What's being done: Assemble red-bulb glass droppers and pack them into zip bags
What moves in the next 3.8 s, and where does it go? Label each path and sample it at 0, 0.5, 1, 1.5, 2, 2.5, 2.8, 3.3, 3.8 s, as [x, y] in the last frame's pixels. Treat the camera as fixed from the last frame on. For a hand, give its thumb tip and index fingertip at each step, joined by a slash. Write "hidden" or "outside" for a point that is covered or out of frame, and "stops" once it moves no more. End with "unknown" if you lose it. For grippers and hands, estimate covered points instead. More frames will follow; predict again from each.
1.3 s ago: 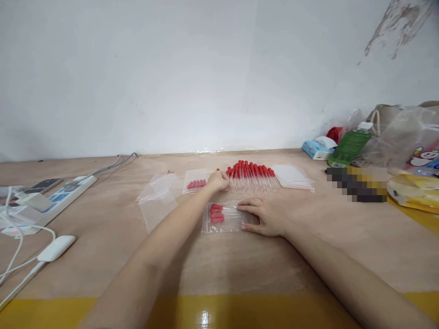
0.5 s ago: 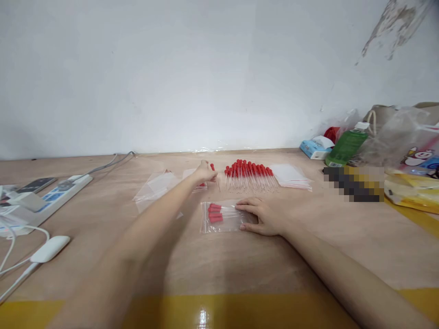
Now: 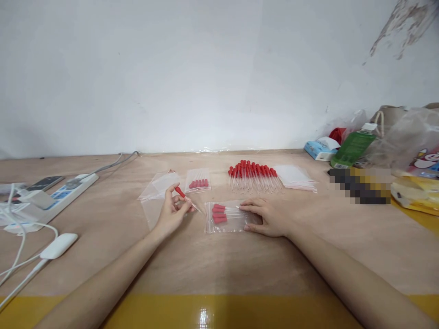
red-bulb glass dropper: [189, 200] [201, 217] [200, 217] [214, 221] [219, 223] [225, 226] [225, 221] [225, 227] [223, 226]
left hand: [193, 201]/[182, 184] [199, 218]/[194, 210] [196, 219]/[190, 217] [203, 221]/[206, 219] [205, 227]/[210, 221] [208, 224]/[211, 229] [211, 225]/[204, 227] [215, 214]/[206, 218] [216, 209]/[209, 207]

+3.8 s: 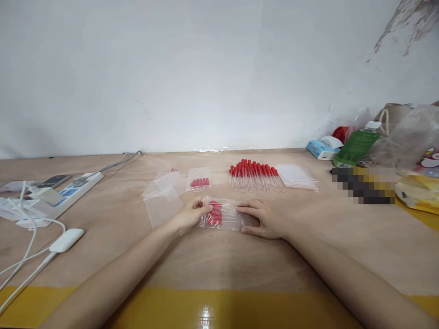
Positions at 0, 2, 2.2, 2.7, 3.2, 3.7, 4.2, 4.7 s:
clear zip bag: [224, 216] [191, 180] stops
clear zip bag: [163, 207] [230, 215] [233, 211] [239, 209] [236, 211] [237, 211] stops
right hand: [245, 231]/[236, 209] [241, 223]/[238, 210] [246, 221]/[241, 208] [250, 215]/[241, 206] [252, 214]/[242, 206] [251, 215]/[242, 206] [247, 217]/[240, 205] [245, 224]/[242, 206]

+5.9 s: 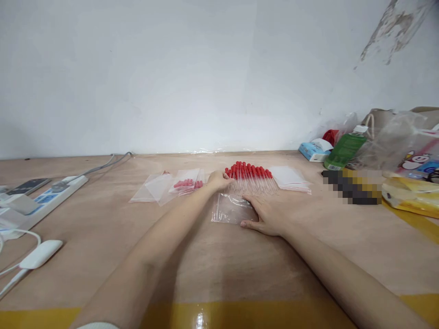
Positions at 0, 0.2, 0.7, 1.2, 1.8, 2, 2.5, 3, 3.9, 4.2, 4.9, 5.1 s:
red-bulb glass dropper: [226, 180] [223, 180] [215, 181] [200, 209] [192, 206] [195, 206] [207, 209] [221, 213] [227, 208] stops
red-bulb glass dropper: hidden hidden hidden hidden hidden hidden hidden hidden [225, 180] [221, 178] [193, 199] [197, 201]
right hand: [244, 224]/[241, 196] [244, 224]/[241, 197] [244, 224]/[242, 198] [244, 224]/[241, 197] [244, 225]/[241, 198] [244, 224]/[241, 198] [240, 226]/[237, 199] [237, 229]/[234, 203] [242, 221]/[238, 204] stops

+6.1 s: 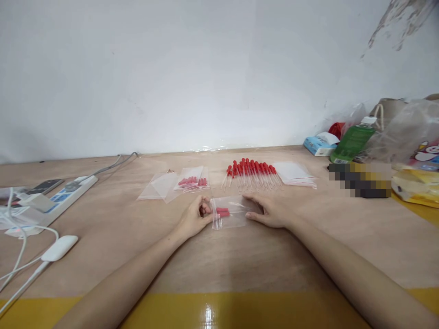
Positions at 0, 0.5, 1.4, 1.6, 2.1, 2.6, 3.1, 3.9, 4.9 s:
red-bulb glass dropper: [227, 176] [227, 176] [188, 194] [191, 196] [188, 198] [202, 200] [219, 206] [232, 206] [232, 206]
left hand: [218, 215]/[211, 203] [216, 186]/[215, 186] [197, 200]/[179, 179] [200, 201]/[182, 184] [197, 199]/[177, 187] [204, 200]/[193, 191] [211, 206]/[205, 201] [210, 214]/[214, 199] [230, 175]/[225, 179]

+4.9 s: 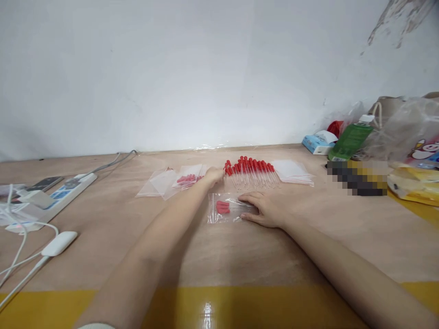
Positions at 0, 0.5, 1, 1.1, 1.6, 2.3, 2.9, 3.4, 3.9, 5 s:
red-bulb glass dropper: [225, 173] [190, 192] [196, 193] [197, 193] [195, 195] [223, 201] [232, 201] stops
red-bulb glass dropper: hidden [225, 177] [225, 177] [225, 177] [225, 177] [225, 177] [225, 177] [225, 177] hidden [202, 205]
left hand: [229, 173]/[223, 177] [202, 199]/[195, 182] [210, 196]/[194, 182] [205, 192]/[195, 183] [198, 193]/[191, 190] [216, 206]/[213, 198] [213, 214]/[217, 198] [222, 181]/[219, 179] unknown

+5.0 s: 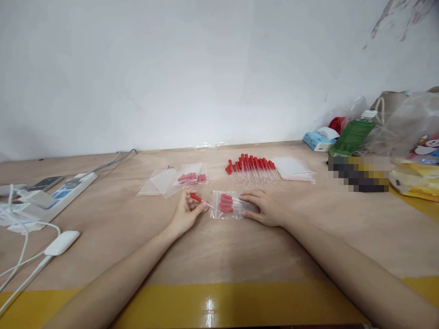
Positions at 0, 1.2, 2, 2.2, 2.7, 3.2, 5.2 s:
clear zip bag: [230, 205] [233, 202] [230, 207] [230, 207] [230, 204] [225, 204] [194, 177]
clear zip bag: [164, 181] [164, 181] [164, 181] [164, 181] [164, 181] [164, 181] [157, 174]
red-bulb glass dropper: [204, 203] [220, 206] [224, 215] [225, 215] [226, 211] [221, 207] hidden
left hand: [207, 203]/[198, 193] [209, 204]/[212, 198] [212, 217]/[214, 213] [214, 216]/[215, 215] [216, 214]/[213, 213] [211, 201]/[206, 205] [148, 174]/[152, 173]
right hand: [245, 214]/[239, 199] [243, 214]/[239, 199] [246, 218]/[239, 199] [245, 219]/[239, 200] [245, 218]/[239, 200] [245, 221]/[237, 202] [245, 224]/[237, 204]

